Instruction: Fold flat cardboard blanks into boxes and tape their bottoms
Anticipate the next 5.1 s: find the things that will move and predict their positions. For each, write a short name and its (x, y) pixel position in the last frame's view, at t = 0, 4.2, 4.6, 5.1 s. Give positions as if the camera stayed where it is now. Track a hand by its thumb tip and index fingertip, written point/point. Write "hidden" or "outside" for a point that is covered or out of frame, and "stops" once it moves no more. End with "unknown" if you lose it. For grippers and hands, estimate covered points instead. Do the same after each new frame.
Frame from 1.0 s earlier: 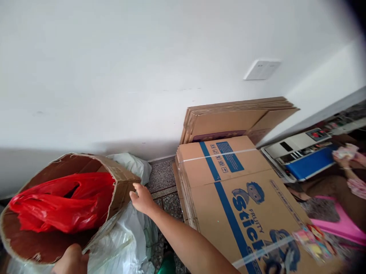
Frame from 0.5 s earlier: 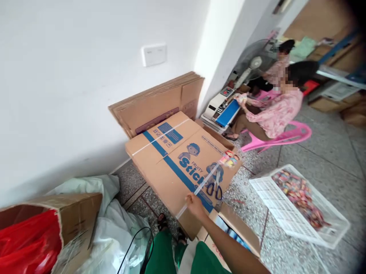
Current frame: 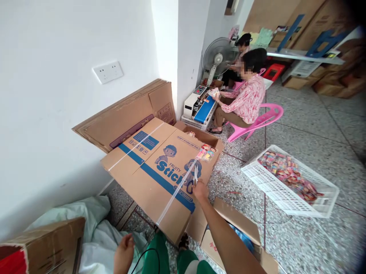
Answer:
white packing strap: (178, 189) (186, 180) (191, 174) (188, 173)
right hand: (194, 186)/(198, 183) (225, 263)/(225, 269) (207, 200)/(206, 198) (193, 192)/(197, 191)

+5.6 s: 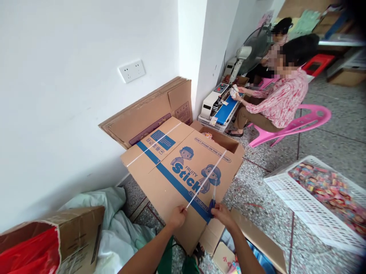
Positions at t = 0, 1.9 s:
dark-handled scissors: (213, 199) (159, 171)
white packing strap: (205, 181) (207, 152)
left hand: (187, 209)/(186, 215) (141, 158)/(142, 158)
right hand: (210, 209)/(212, 210) (155, 172)/(160, 177)

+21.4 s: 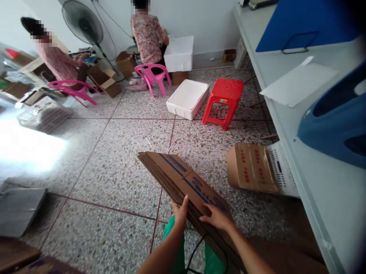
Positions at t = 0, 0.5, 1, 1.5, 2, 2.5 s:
stack of flat Fruity Stick carton blanks: (186, 194) (180, 198) (176, 198) (126, 189) (120, 200) (114, 210)
single flat Fruity Stick carton blank: hidden (201, 180) (208, 169) (210, 170) (202, 164) (199, 172)
right hand: (201, 219)/(203, 205) (218, 194)/(217, 188) (228, 176)/(232, 175) (229, 171)/(235, 172) (214, 165)/(220, 167) (215, 170)/(220, 171)

